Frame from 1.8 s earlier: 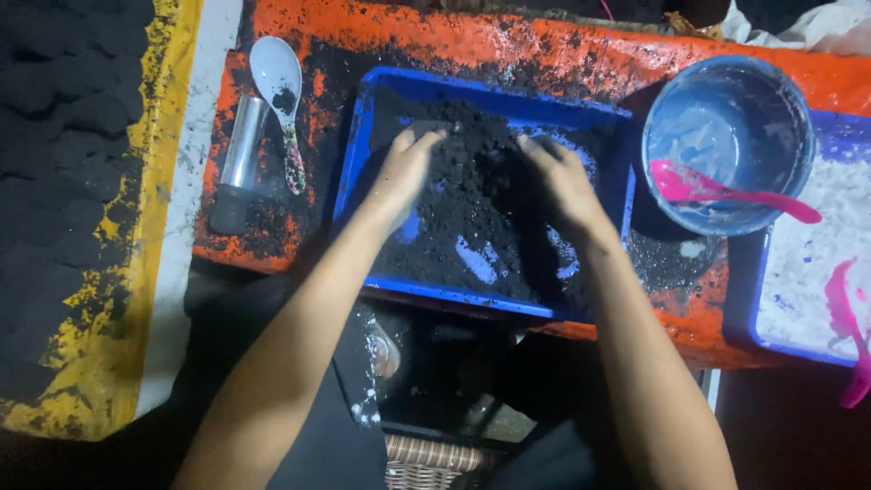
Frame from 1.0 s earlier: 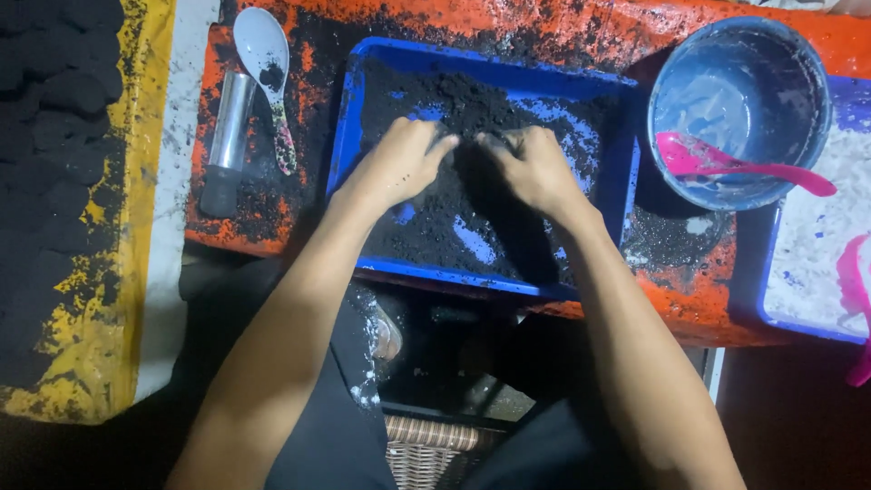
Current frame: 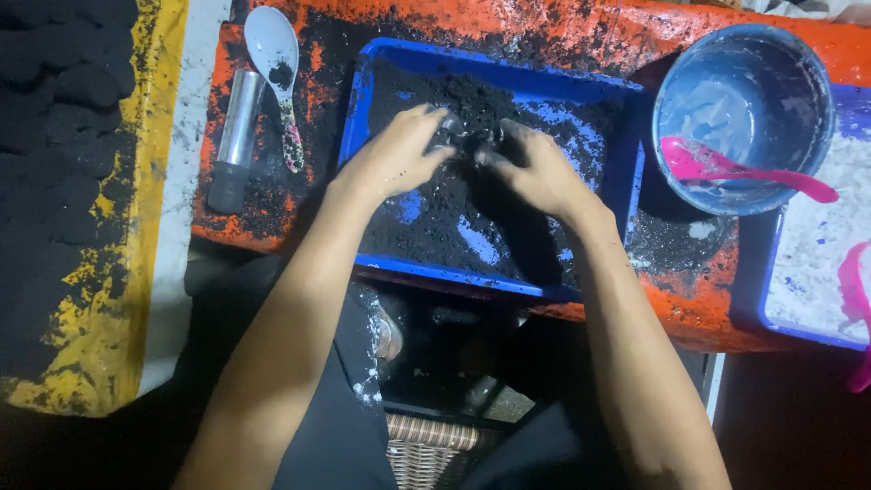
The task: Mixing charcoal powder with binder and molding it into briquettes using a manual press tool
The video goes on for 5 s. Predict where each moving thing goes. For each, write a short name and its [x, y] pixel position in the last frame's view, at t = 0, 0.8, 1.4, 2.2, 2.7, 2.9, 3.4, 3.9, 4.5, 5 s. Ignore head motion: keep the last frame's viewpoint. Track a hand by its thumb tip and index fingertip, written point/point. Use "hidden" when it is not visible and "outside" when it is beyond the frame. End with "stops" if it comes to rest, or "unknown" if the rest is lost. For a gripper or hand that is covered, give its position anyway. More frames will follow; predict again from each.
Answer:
black charcoal powder mixture: [471, 163] [476, 162] [474, 162] [475, 159] [484, 164] [482, 167] [479, 170] [478, 170] [471, 167] [448, 171]
left hand: [447, 147]/[446, 133] [456, 135]/[447, 116] [443, 124]/[432, 85] [484, 128]/[448, 108] [474, 104]/[445, 70] [477, 107]/[453, 75] [460, 94]/[445, 64] [462, 93]/[450, 65] [457, 87]/[443, 52] [447, 82]/[435, 55]
right hand: [485, 160]/[490, 145] [499, 159]/[498, 129] [506, 133]/[510, 150] [492, 151]/[491, 144] [507, 150]/[508, 122] [506, 143]/[514, 160] [504, 152]/[505, 156] [518, 164]/[512, 133] [481, 213]/[496, 113] [448, 192]/[457, 173]

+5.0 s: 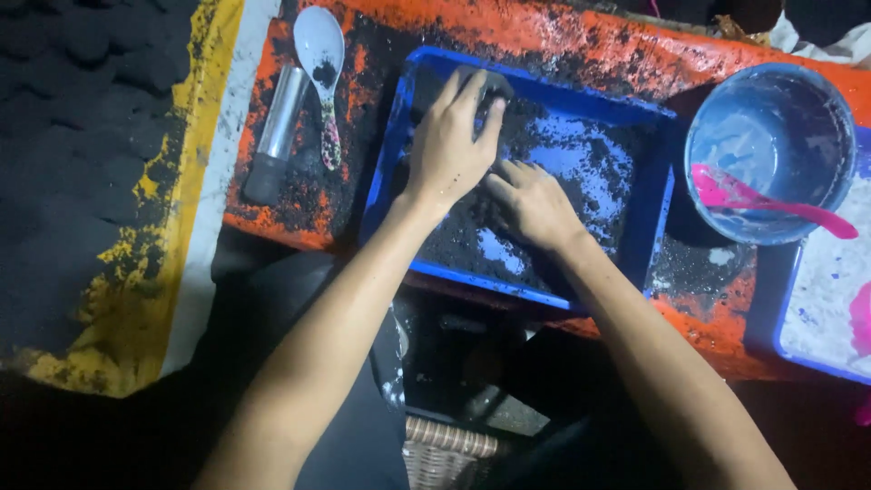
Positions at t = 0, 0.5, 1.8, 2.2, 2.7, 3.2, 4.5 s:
black charcoal powder mixture: [487, 180] [503, 177] [500, 180] [504, 180] [523, 180] [524, 188] [521, 188]
left hand: [501, 94]/[489, 67] [509, 107]/[485, 69] [499, 124]/[486, 87] [496, 127]/[485, 91] [490, 194]/[471, 118] [531, 223]/[519, 188] [504, 230]/[511, 190]
right hand: [481, 199]/[492, 182] [526, 135]/[549, 106] [531, 240]/[511, 198] [530, 220]/[522, 221] [563, 234]/[574, 147] [524, 228]/[532, 170] [550, 241]/[549, 200]

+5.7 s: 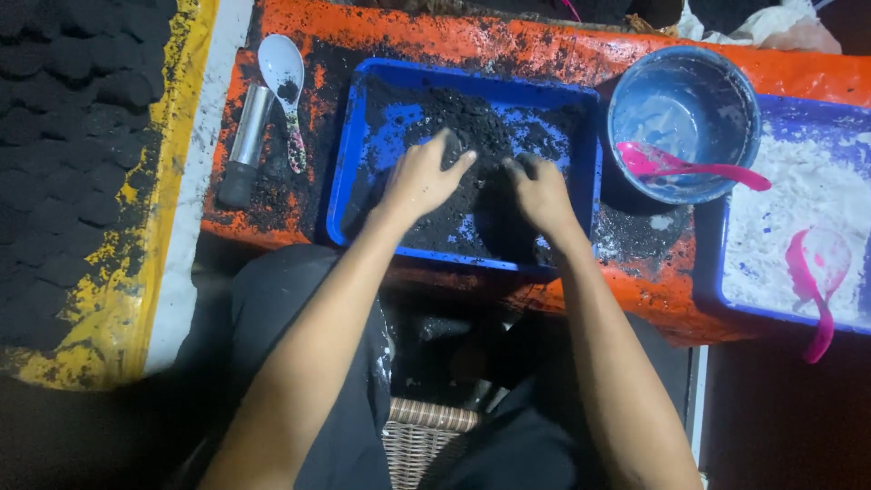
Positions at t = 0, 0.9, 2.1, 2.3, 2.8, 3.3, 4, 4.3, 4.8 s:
black charcoal powder mixture: [476, 169] [467, 171] [458, 169] [455, 171] [469, 171] [462, 163] [451, 161] [448, 159] [459, 164]
left hand: [468, 159]/[447, 152] [437, 169]/[425, 163] [432, 152]/[419, 134] [429, 156]/[415, 135] [421, 202]/[420, 174] [446, 161]/[432, 165] [439, 166]/[414, 125] [449, 183]/[444, 144] [438, 143]/[431, 139]
right hand: [508, 168]/[512, 163] [497, 173]/[502, 162] [465, 179]/[476, 182] [480, 163]/[483, 159] [529, 171]/[536, 187] [473, 214]/[491, 204] [477, 155]/[503, 112] [446, 183]/[456, 129] [472, 153]/[476, 145]

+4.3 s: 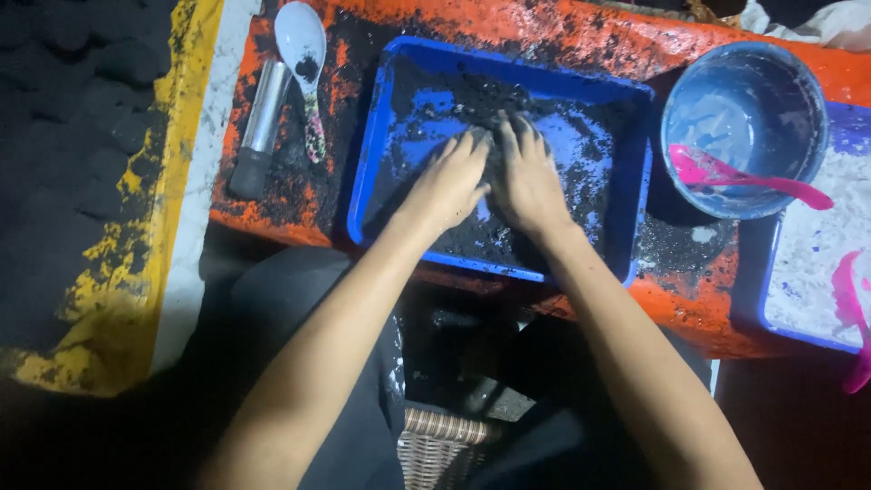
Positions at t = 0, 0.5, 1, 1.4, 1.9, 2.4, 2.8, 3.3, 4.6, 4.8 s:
black charcoal powder mixture: [490, 155] [501, 162] [507, 170] [512, 169] [514, 171] [517, 169] [513, 170] [510, 169] [503, 161] [495, 152]
left hand: [489, 182]/[487, 138] [481, 137]/[473, 131] [480, 156]/[471, 123] [518, 216]/[518, 146] [523, 181]/[509, 167] [491, 150]/[480, 147] [495, 148]/[488, 134] [493, 156]/[490, 146] [494, 135]/[445, 82] [503, 135]/[483, 95]
right hand: [486, 182]/[502, 123] [516, 149]/[521, 140] [550, 166]/[563, 179] [564, 169]/[561, 168] [573, 165]/[572, 154] [574, 163]/[575, 149] [564, 162]/[560, 151] [562, 167]/[563, 175] [498, 218]/[542, 108] [480, 168]/[500, 108]

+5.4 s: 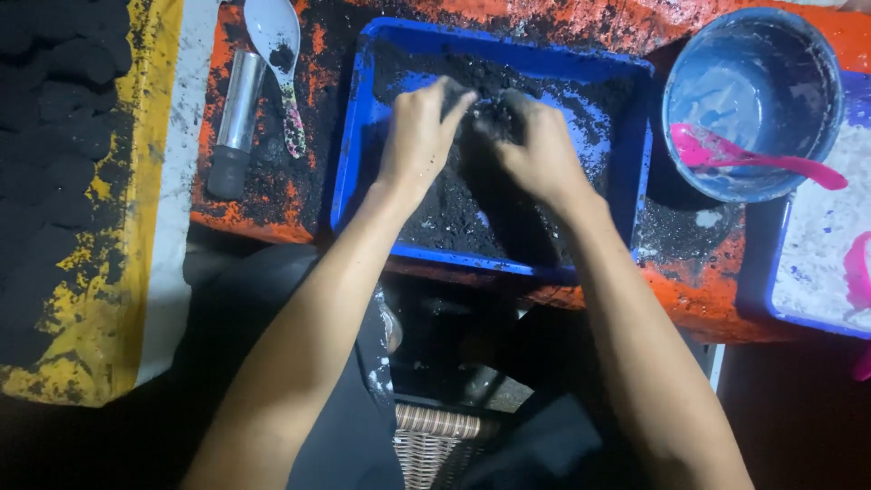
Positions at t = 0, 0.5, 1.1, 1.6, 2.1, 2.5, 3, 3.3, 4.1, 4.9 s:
black charcoal powder mixture: [482, 152] [498, 160] [507, 162] [507, 160] [507, 161] [504, 158] [497, 159] [489, 159] [466, 139] [486, 150]
left hand: [475, 93]/[458, 98] [470, 157]/[450, 118] [474, 176]/[485, 137] [488, 144]/[466, 127] [471, 141]/[452, 116] [475, 138]/[448, 137] [445, 152]/[423, 152] [456, 158]/[425, 124] [447, 72]/[448, 84] [479, 80]/[447, 130]
right hand: [490, 138]/[497, 116] [532, 140]/[538, 140] [548, 142]/[544, 138] [541, 160]/[538, 134] [548, 159]/[545, 133] [541, 150]/[548, 100] [545, 163]/[551, 119] [512, 232]/[529, 119] [466, 143]/[463, 141] [499, 128]/[508, 142]

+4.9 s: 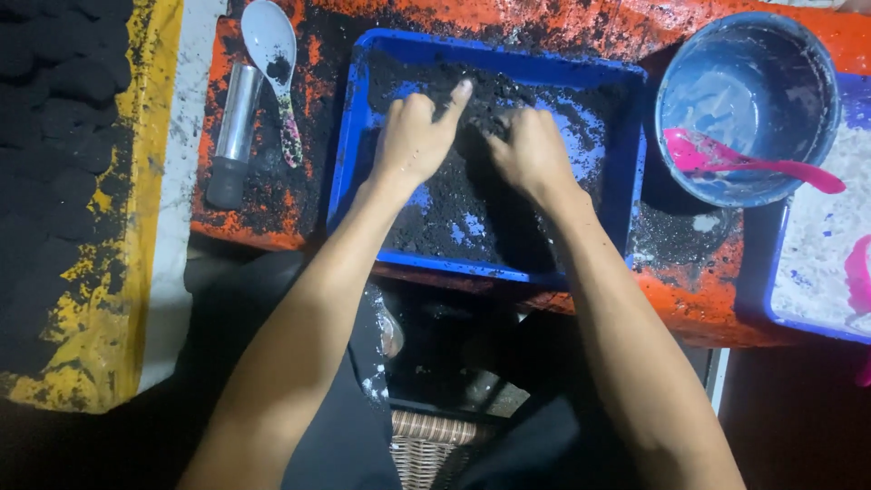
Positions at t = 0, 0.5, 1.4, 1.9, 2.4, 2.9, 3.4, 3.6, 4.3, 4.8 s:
black charcoal powder mixture: [479, 158] [472, 159] [478, 156] [462, 140] [468, 154] [479, 162] [510, 184] [498, 176] stops
left hand: [470, 89]/[440, 138] [460, 102]/[424, 143] [451, 112]/[405, 57] [449, 99]/[439, 81] [444, 69]/[418, 64] [478, 124]/[435, 74] [479, 209]/[502, 146] [445, 164]/[462, 132] [478, 191]/[488, 144] [486, 145]/[474, 103]
right hand: [493, 136]/[501, 149] [485, 125]/[512, 150] [495, 181]/[542, 85] [440, 174]/[455, 105] [486, 129]/[484, 132] [512, 134]/[521, 150] [540, 130]/[539, 114] [542, 138]/[541, 110] [535, 141]/[529, 121] [538, 148]/[539, 103]

